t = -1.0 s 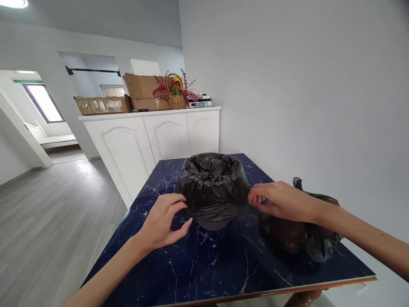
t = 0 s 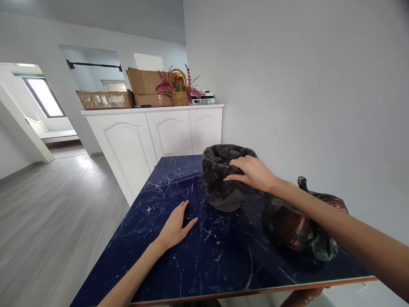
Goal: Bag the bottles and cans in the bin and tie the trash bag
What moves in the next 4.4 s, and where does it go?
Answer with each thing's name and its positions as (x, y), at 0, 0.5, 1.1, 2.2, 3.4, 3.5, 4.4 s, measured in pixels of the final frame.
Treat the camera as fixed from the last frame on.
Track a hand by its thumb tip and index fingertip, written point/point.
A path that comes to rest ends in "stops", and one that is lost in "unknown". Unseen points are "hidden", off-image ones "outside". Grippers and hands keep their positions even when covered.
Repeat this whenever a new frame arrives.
small mauve plastic bin: (227, 189) (261, 175) stops
black bin liner: (228, 172) (263, 158) (265, 158) (262, 160) stops
left hand: (196, 220)/(190, 201) (194, 219)/(191, 204) (194, 218)/(192, 204) (187, 208)/(187, 196) (187, 209)/(187, 199) unknown
right hand: (225, 178)/(229, 169) (260, 159)/(264, 152) (263, 170)/(292, 148) (209, 204)/(209, 196) stops

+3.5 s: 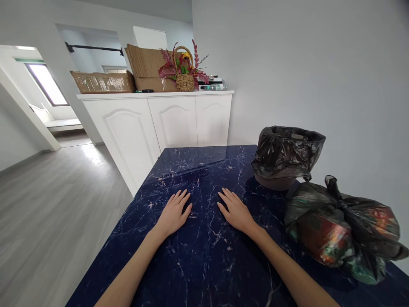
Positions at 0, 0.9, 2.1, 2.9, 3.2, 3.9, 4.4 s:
translucent black trash bag: (343, 230) (343, 230) (343, 230) (333, 227) (321, 235) (220, 217) (214, 220)
right hand: (219, 203)/(218, 193) (219, 203)/(218, 193) (219, 207)/(218, 196) (340, 206)/(336, 203) (315, 213)/(309, 209) (204, 201)/(202, 199) (200, 200)/(194, 191)

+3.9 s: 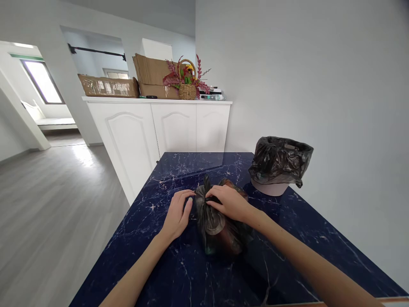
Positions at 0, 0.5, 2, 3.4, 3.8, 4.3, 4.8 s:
translucent black trash bag: (222, 217) (217, 219) (211, 218) (217, 232) (224, 234) (224, 234) (222, 240)
left hand: (190, 201)/(196, 197) (194, 205)/(198, 203) (172, 190)/(175, 194) (175, 250)/(167, 266) (184, 259)/(198, 244) (175, 261)/(181, 270) (183, 275)/(181, 288)
right hand: (208, 202)/(205, 200) (205, 201)/(199, 192) (220, 212)/(224, 212) (256, 255)/(246, 240) (261, 251)/(252, 236) (258, 249)/(254, 246) (255, 256)/(248, 248)

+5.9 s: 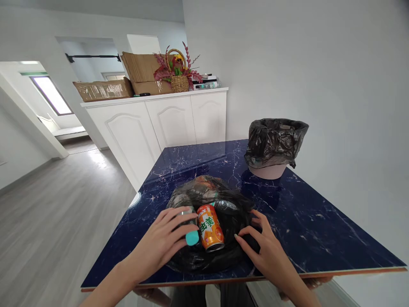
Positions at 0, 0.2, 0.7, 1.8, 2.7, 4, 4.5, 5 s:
clear water bottle with teal cap: (187, 220) (167, 202) (123, 189) (132, 189) stops
clear water bottle with teal cap: (225, 206) (225, 206) (225, 206) (225, 206) (229, 198) (113, 207) (113, 204) (113, 204)
left hand: (188, 238)/(198, 230) (154, 199)/(159, 186) (114, 166)/(113, 168) (172, 221)/(178, 214) (237, 199)/(238, 192) (104, 191)/(99, 188) (125, 211)/(115, 202) (201, 240)/(226, 229)
right hand: (240, 237)/(240, 238) (241, 235)/(241, 236) (241, 236)/(241, 236) (245, 226)/(247, 208) (249, 225)/(246, 214) stops

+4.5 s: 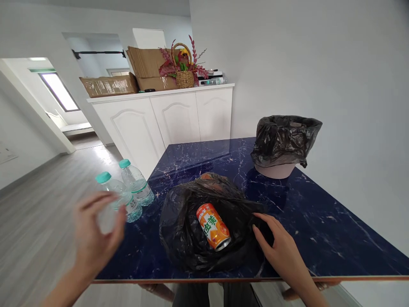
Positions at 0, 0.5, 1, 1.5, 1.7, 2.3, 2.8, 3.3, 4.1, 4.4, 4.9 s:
translucent black trash bag: (210, 223) (210, 223) (210, 223) (210, 223) (210, 223) (210, 223) (219, 217) (220, 215) (228, 224) stops
orange soda can: (213, 227) (216, 227) (123, 222) (114, 228) (112, 230) (105, 232) stops
orange soda can: (208, 179) (208, 179) (208, 179) (208, 179) (208, 179) (208, 179) (208, 179) (219, 185) (246, 229) (231, 226) (167, 198)
left hand: (131, 205)/(122, 196) (207, 237)/(233, 227) (135, 225)/(118, 206) unknown
right hand: (256, 226)/(253, 215) (257, 225)/(254, 215) (255, 227)/(252, 215) (255, 228)/(253, 216) (255, 227)/(253, 215) (228, 217)/(218, 205) (222, 184)/(220, 177) (216, 193)/(219, 181) (255, 247)/(243, 211) (235, 246)/(231, 212) (248, 228)/(245, 198)

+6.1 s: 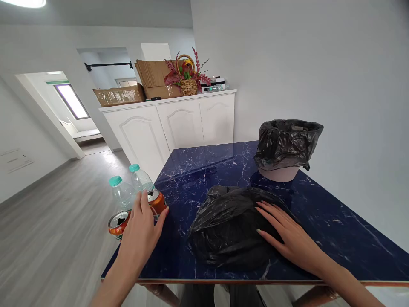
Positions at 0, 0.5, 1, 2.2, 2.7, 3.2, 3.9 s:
translucent black trash bag: (236, 226) (241, 226) (258, 243) (272, 250) (221, 251) (244, 216) (226, 203)
left hand: (166, 206)/(150, 190) (199, 215)/(199, 221) (185, 205)/(189, 205) (212, 262)/(221, 240) (186, 240)/(196, 235) (173, 216)/(183, 201) (207, 221)/(207, 203)
right hand: (261, 232)/(255, 207) (246, 240)/(235, 219) (273, 226)/(255, 223) (248, 282)/(231, 248) outside/(238, 275) (331, 244)/(323, 222) (240, 224)/(235, 205)

